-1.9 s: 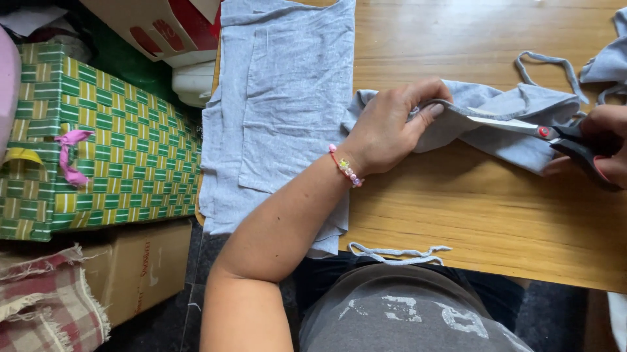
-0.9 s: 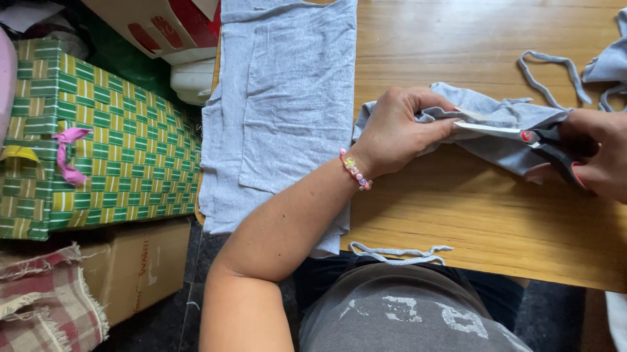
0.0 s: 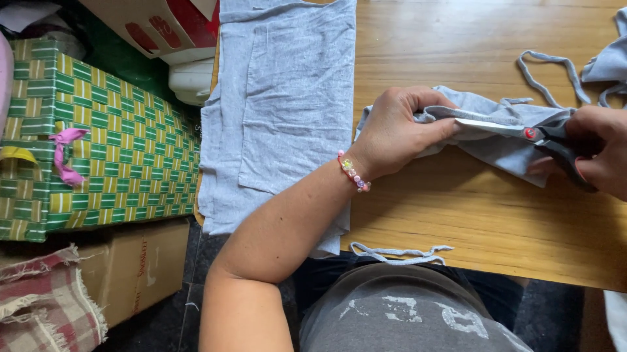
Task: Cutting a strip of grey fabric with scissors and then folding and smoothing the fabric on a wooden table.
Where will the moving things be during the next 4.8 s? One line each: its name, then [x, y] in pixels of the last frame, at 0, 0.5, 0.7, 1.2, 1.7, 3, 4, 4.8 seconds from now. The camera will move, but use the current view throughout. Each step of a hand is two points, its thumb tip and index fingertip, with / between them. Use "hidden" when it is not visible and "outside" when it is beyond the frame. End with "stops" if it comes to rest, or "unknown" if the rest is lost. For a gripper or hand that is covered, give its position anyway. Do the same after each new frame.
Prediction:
scissors with black and red handles: [531, 134] [524, 136] [529, 135] [519, 139] [518, 138] [523, 138] [541, 128] [542, 125]
grey fabric piece: [475, 132] [474, 134] [477, 133] [473, 133] [472, 136] [471, 138] [460, 131] [468, 134]
left hand: [457, 123]/[460, 123] [449, 130]/[458, 129] [453, 122]/[460, 120] [450, 135]/[463, 130] [453, 137]/[467, 132] [443, 130]/[457, 127] [399, 92]/[408, 93] [456, 110]/[439, 104]
right hand: [534, 170]/[574, 150] [526, 171]/[567, 151] [531, 171]/[577, 155] [518, 173]/[563, 154] [517, 175]/[559, 151] [524, 174]/[563, 154] [545, 164]/[593, 147] [546, 161]/[589, 143]

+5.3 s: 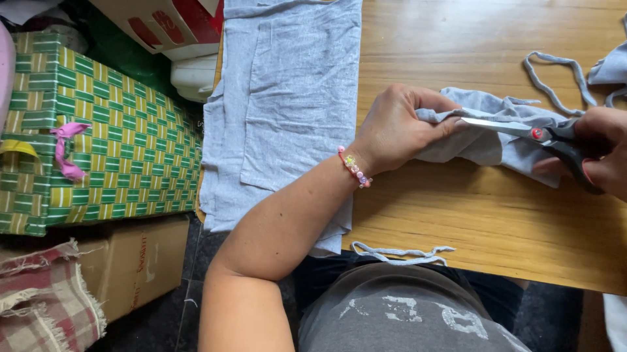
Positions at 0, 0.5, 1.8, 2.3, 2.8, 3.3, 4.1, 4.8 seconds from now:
scissors with black and red handles: [538, 134] [525, 139] [523, 141] [530, 141] [521, 141] [529, 139] [545, 128] [555, 119]
left hand: [466, 122]/[462, 117] [464, 128]/[465, 125] [457, 133]/[471, 125] [457, 128]/[467, 127] [454, 134]/[471, 130] [454, 129]/[465, 131] [397, 100]/[404, 91] [407, 115]/[471, 87]
right hand: [538, 170]/[584, 156] [526, 178]/[565, 156] [524, 181]/[561, 155] [527, 176]/[579, 158] [522, 181]/[563, 154] [527, 178]/[576, 157] [544, 166]/[588, 149] [571, 159]/[589, 141]

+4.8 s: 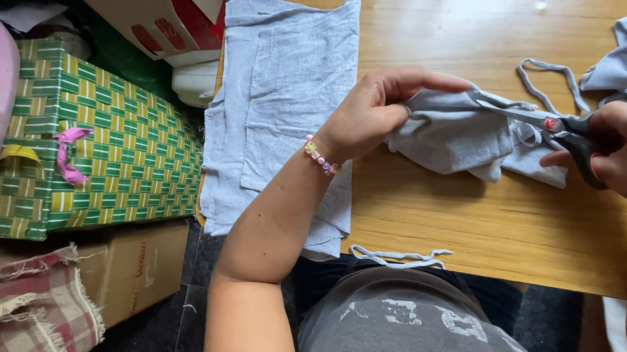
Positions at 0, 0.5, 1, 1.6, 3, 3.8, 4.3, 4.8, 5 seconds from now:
scissors with black and red handles: [551, 123] [544, 133] [541, 133] [539, 134] [526, 141] [525, 144] stops
grey fabric piece: [465, 134] [464, 136] [464, 136] [461, 139] [467, 145] stops
left hand: [404, 119]/[466, 92] [437, 95]/[441, 80] [437, 103]/[432, 91] [412, 104]/[447, 75] [453, 126]/[460, 122] [454, 130]/[463, 127] [452, 132]/[465, 133] [448, 129]/[458, 137] [454, 127]/[461, 131]
right hand: [567, 162]/[584, 145] [541, 169]/[587, 150] [542, 170]/[582, 151] [539, 171]/[579, 155] [527, 178]/[568, 158] [523, 182]/[566, 160] stops

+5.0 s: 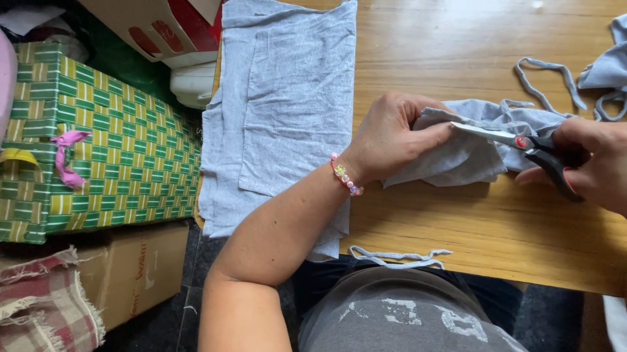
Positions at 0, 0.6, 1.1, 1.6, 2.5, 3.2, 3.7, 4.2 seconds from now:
scissors with black and red handles: [521, 143] [522, 142] [515, 144] [512, 142] [507, 143] [510, 135] outside outside
grey fabric piece: [466, 149] [466, 149] [468, 151] [467, 150] [465, 152] [473, 148] [478, 139] [476, 140]
left hand: [451, 126]/[459, 130] [453, 127]/[436, 144] [448, 135]/[427, 146] [452, 133]/[467, 133] [462, 137]/[474, 135] [461, 136]/[468, 139] [415, 114]/[432, 125] [471, 185]/[459, 150]
right hand: [520, 181]/[565, 161] [520, 178]/[567, 160] [513, 186]/[560, 163] [510, 185]/[552, 155] [503, 182]/[548, 158] [509, 174]/[542, 157] outside outside

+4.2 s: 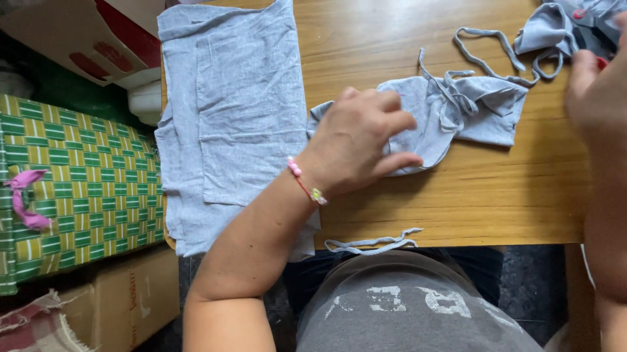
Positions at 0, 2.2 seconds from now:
grey fabric piece: [423, 119] [408, 82]
left hand: [425, 164]/[410, 131] [264, 136]/[270, 136]
right hand: [566, 50]/[582, 28] [538, 113]/[532, 105]

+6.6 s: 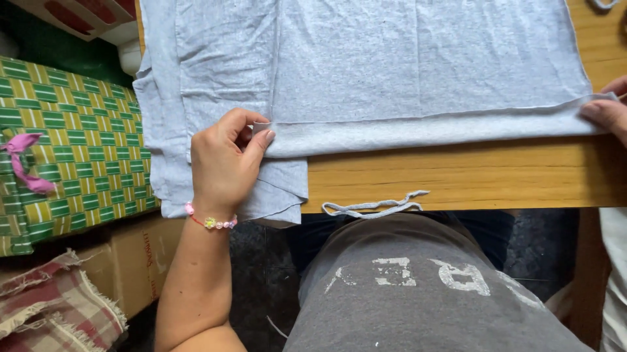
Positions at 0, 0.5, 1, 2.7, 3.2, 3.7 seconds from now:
grey fabric piece: [426, 73] [427, 74] [433, 52] stops
left hand: [267, 128]/[266, 124] [270, 135]/[269, 136] [326, 157]/[316, 112] unknown

